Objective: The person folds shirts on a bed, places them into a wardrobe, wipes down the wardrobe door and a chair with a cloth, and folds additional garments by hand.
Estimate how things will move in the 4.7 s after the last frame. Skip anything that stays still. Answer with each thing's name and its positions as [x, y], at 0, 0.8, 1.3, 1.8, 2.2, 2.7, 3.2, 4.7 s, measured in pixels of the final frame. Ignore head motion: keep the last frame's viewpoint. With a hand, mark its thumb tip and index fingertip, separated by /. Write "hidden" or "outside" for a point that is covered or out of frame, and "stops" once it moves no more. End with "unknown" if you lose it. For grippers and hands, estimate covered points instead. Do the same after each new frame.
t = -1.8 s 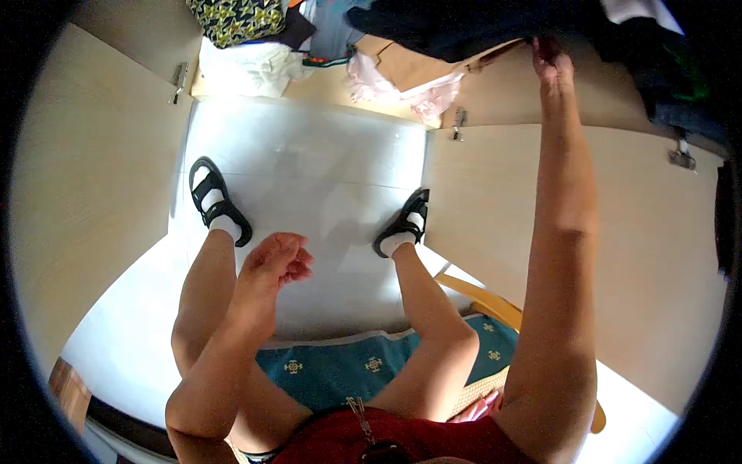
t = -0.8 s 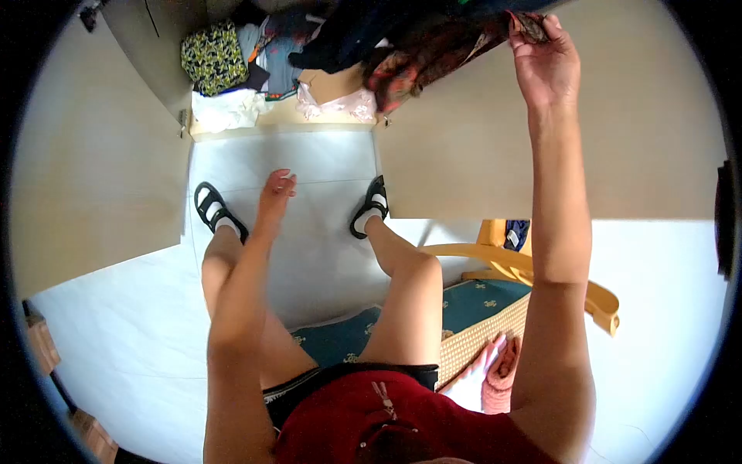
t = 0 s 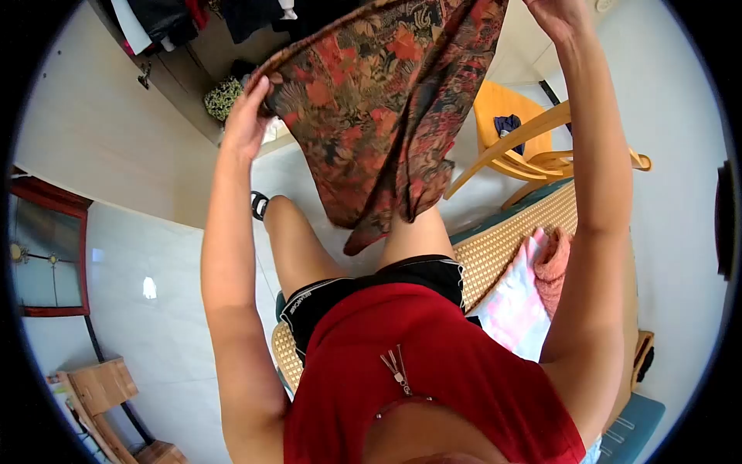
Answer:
brown and red floral shirt: [377, 110] [493, 191] [461, 247] [437, 246] [430, 245] [429, 240] [414, 155] [393, 218]
left hand: [267, 77]/[276, 68] [487, 319]/[476, 312] [490, 320]/[467, 318] [467, 325]/[462, 319] [461, 324]/[468, 319] [381, 255]/[396, 244] [286, 163]/[293, 160] [306, 188]/[319, 191]
right hand: outside [631, 92]/[623, 82] [584, 211]/[581, 214] [482, 274]/[478, 256] [403, 190]/[390, 168] [406, 176]/[407, 175] [539, 114]/[537, 114] [448, 244]/[448, 235]

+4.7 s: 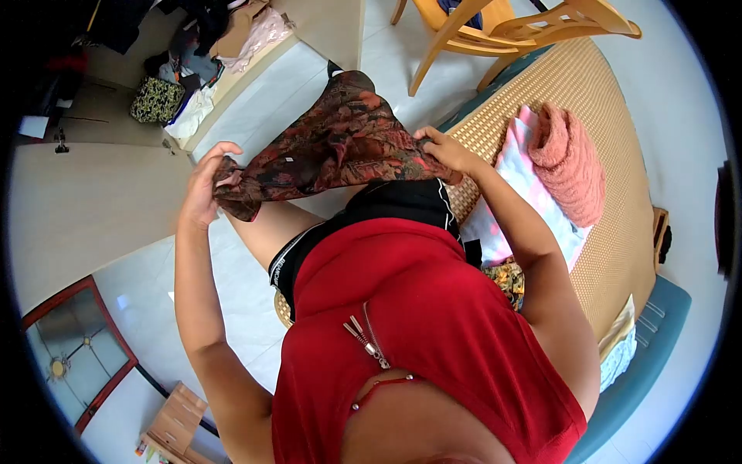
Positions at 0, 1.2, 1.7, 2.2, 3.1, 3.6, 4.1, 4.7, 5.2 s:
brown and red floral shirt: [336, 145] hidden hidden hidden [325, 153] [306, 80] [357, 21] [401, 16] [394, 48]

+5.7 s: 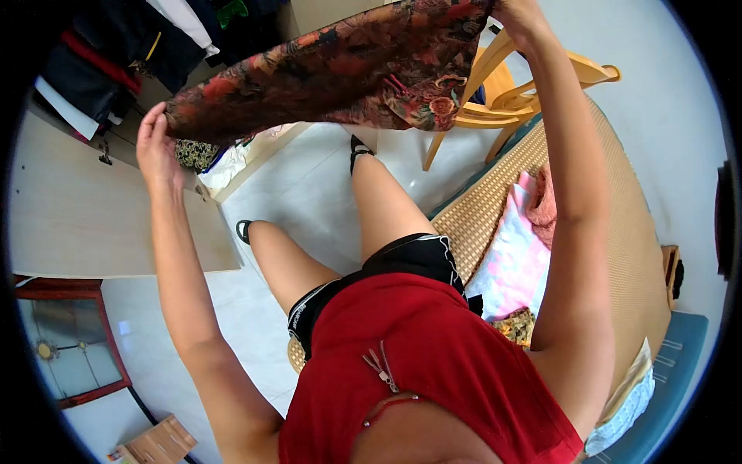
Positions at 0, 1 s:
brown and red floral shirt: [342, 72] [299, 74]
left hand: [162, 115]/[163, 102] [114, 96]/[112, 93]

